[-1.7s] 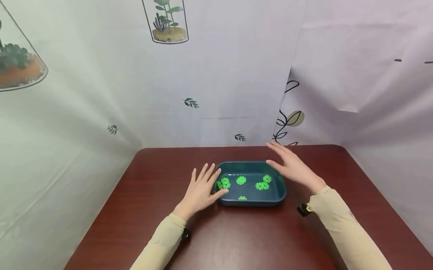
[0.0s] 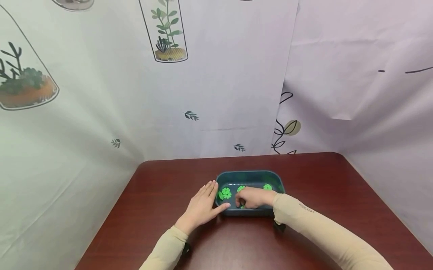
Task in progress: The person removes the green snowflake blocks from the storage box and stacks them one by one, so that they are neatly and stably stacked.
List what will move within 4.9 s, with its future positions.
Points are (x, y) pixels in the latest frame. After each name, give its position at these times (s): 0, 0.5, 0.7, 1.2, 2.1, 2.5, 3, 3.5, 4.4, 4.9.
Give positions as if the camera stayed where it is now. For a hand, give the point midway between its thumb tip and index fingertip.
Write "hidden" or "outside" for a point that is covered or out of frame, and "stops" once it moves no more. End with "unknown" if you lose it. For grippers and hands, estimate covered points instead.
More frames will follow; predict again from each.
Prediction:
green snowflake block: (242, 206) (245, 206) (245, 206) (258, 188) (310, 159) (309, 170) (308, 182) (309, 179) (307, 182) (306, 182)
right hand: (239, 210) (241, 210) (241, 208) (253, 189) (310, 157) (311, 168) (311, 182) stops

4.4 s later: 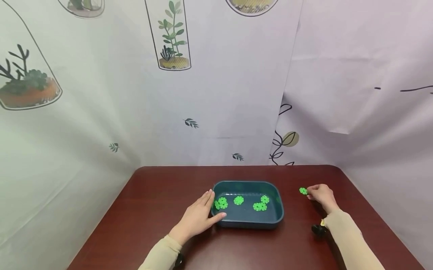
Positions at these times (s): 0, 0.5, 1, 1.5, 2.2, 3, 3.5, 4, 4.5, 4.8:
right hand: (309, 192) (309, 193) (307, 187) (281, 170) (251, 194) (249, 205) (248, 207) (253, 211) stops

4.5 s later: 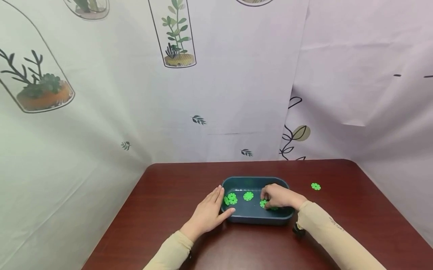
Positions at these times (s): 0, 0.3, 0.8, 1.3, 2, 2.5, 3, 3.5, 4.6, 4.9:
green snowflake block: (264, 203) (263, 203) (260, 198) (273, 181) (317, 172) (319, 181) (315, 184) stops
right hand: (261, 207) (260, 206) (259, 199) (274, 182) (319, 171) (321, 181) (318, 184) (315, 187) (314, 183) (303, 175)

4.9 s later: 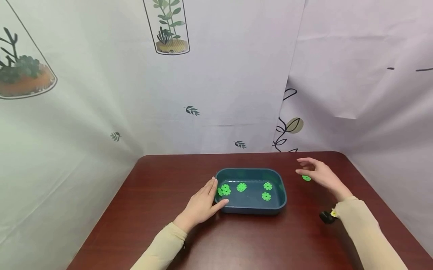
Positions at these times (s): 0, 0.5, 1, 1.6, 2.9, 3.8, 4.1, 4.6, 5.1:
green snowflake block: (266, 197) (266, 197) (266, 197) (266, 197) (263, 197) (259, 200) (257, 200) (252, 197) (260, 175)
right hand: (296, 168) (276, 168) (267, 180) (264, 196) (262, 200) (257, 204) (255, 204) (251, 198) (261, 177)

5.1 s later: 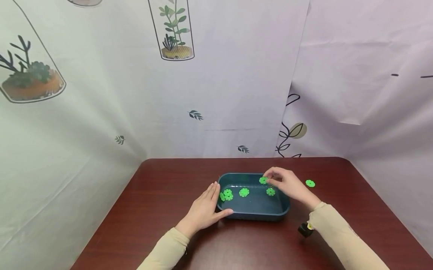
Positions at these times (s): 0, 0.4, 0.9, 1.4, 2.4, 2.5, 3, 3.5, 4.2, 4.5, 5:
green snowflake block: (263, 180) (283, 168) (305, 170) (310, 179) (309, 182) stops
right hand: (264, 182) (285, 169) (306, 170) (312, 179) (312, 182) (310, 183) (310, 184) (311, 185) (319, 185) (308, 177) (284, 167)

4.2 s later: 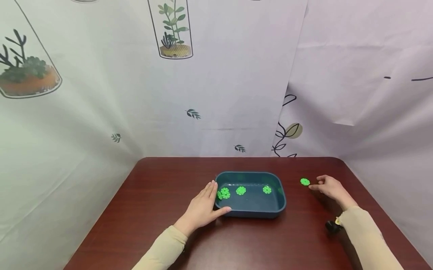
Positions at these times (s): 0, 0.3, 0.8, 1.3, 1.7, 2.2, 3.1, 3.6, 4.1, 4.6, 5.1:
green snowflake block: (267, 190) (267, 190) (267, 190) (267, 190) (267, 190) (267, 191) (260, 200) (255, 200) (251, 201) (251, 189) (262, 171)
right hand: (314, 184) (304, 176) (280, 166) (264, 173) (263, 187) (264, 193) (258, 204) (253, 206) (248, 203) (249, 189) (262, 172)

